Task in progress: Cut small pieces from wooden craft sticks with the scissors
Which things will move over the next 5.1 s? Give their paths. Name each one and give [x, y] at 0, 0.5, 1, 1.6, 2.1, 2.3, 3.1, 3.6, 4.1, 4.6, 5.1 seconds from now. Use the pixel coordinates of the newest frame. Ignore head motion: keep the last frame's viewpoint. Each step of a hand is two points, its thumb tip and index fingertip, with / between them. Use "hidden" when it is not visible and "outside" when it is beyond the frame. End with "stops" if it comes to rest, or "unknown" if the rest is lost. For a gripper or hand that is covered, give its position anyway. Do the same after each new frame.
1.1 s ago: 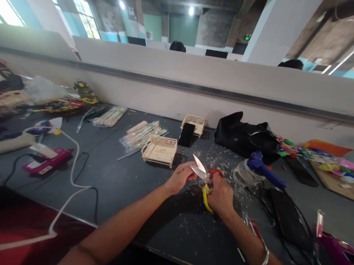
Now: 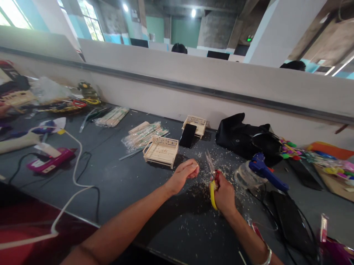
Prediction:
scissors with red and yellow handles: [213, 175] [206, 182] [205, 182] [206, 181] [205, 181] [205, 181] [208, 180] [206, 181] [208, 179] [212, 176] [209, 176]
right hand: [213, 182]/[211, 177] [208, 189]/[207, 186] [208, 190]/[205, 186] [207, 190]/[205, 186] [206, 191]/[204, 186] [205, 189]/[203, 186] [208, 189]/[206, 186] [208, 189]/[207, 187] [209, 186]/[207, 184] [212, 184]/[210, 179] [211, 184]/[210, 181]

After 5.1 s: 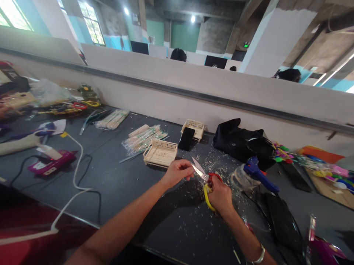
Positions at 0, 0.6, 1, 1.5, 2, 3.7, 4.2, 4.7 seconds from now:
scissors with red and yellow handles: [206, 178] [206, 178] [205, 178] [205, 178] [205, 179] [219, 170] [224, 171] [228, 171]
left hand: [197, 170]/[193, 172] [194, 172]/[194, 170] [193, 172]/[193, 171] [191, 172]/[192, 172] [191, 172]/[192, 171] [198, 169]/[194, 172] [196, 172]/[200, 169] [204, 175]/[209, 170]
right hand: [209, 187]/[207, 183] [210, 186]/[208, 183] [211, 187]/[209, 183] [211, 187]/[209, 183] [208, 189]/[206, 183] [216, 177]/[214, 176] unknown

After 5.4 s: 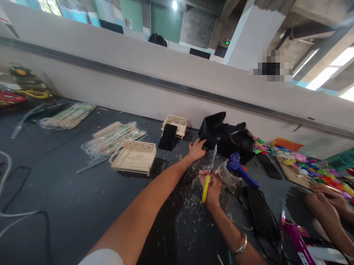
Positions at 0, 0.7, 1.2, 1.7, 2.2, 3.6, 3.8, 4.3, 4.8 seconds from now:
scissors with red and yellow handles: [210, 171] [208, 173] [205, 172] [206, 170] [205, 171] [205, 173] [201, 174] [208, 172] [199, 176]
left hand: [202, 150]/[205, 140] [198, 138]/[202, 132] [199, 138]/[202, 139] [188, 158]/[194, 159] [178, 172]/[185, 164] [180, 166]/[181, 164] [178, 168]/[179, 164] [180, 175]/[183, 170] [176, 173]/[177, 176]
right hand: [201, 175]/[200, 175] [200, 176]/[198, 177] [198, 179]/[196, 176] [198, 176]/[197, 174] [199, 177]/[197, 175] [199, 178]/[198, 175] [197, 180]/[196, 176] [200, 177]/[199, 175] [195, 181]/[194, 176]

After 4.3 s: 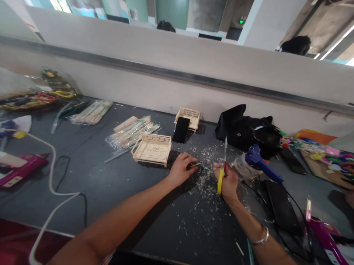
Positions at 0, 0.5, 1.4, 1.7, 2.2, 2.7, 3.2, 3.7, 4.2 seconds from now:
scissors with red and yellow handles: [223, 164] [214, 168] [201, 178] [202, 187] [205, 183] [213, 174] [215, 169] [206, 170] [206, 170]
thin wooden craft stick: [195, 165] [196, 166] [195, 159] [199, 171] [198, 171] [197, 170] [197, 171] [198, 172] hidden
left hand: [195, 166]/[198, 162] [191, 165]/[192, 168] [190, 162]/[192, 162] [198, 166]/[200, 167] [228, 174]/[229, 176] [202, 161]/[202, 157] [197, 161]/[194, 157] [198, 164]/[193, 161] [201, 167]/[197, 163]
right hand: [215, 169]/[215, 167] [211, 172]/[209, 168] [204, 183]/[209, 186] [204, 186]/[207, 190] [209, 182]/[207, 185] [211, 177]/[218, 185] [211, 173]/[212, 172] [208, 177]/[209, 176] [208, 179]/[206, 171]

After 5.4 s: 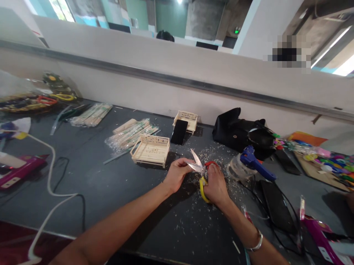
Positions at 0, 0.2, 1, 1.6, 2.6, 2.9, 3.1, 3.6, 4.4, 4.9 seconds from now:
scissors with red and yellow handles: [202, 170] [203, 171] [211, 167] [203, 170] [202, 170] [203, 170] [202, 171] [201, 171] [201, 172] [205, 169]
left hand: [197, 168]/[193, 163] [198, 168]/[194, 163] [195, 162]/[193, 162] [196, 165]/[193, 162] [196, 164]/[193, 164] [196, 165]/[193, 164] [196, 164]/[192, 164] [195, 164]/[192, 165] stops
right hand: [206, 180]/[204, 172] [205, 180]/[203, 173] [210, 174]/[208, 169] [205, 179]/[205, 175] [204, 182]/[203, 175] [205, 180]/[204, 173] [203, 181]/[203, 175] [203, 181]/[203, 175] [203, 182]/[203, 177] [206, 179]/[205, 174]

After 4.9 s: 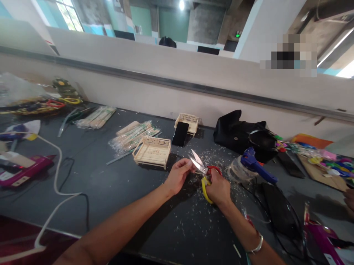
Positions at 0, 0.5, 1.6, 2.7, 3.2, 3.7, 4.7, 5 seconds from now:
scissors with red and yellow handles: [205, 171] [203, 172] [203, 172] [205, 172] [201, 177] [201, 179] [202, 181] [206, 179]
right hand: [206, 181]/[206, 176] [207, 182]/[206, 175] [207, 180]/[206, 176] [208, 181]/[206, 178] [209, 184]/[205, 181] [209, 186]/[205, 183] [207, 190]/[202, 187] [207, 186]/[205, 184]

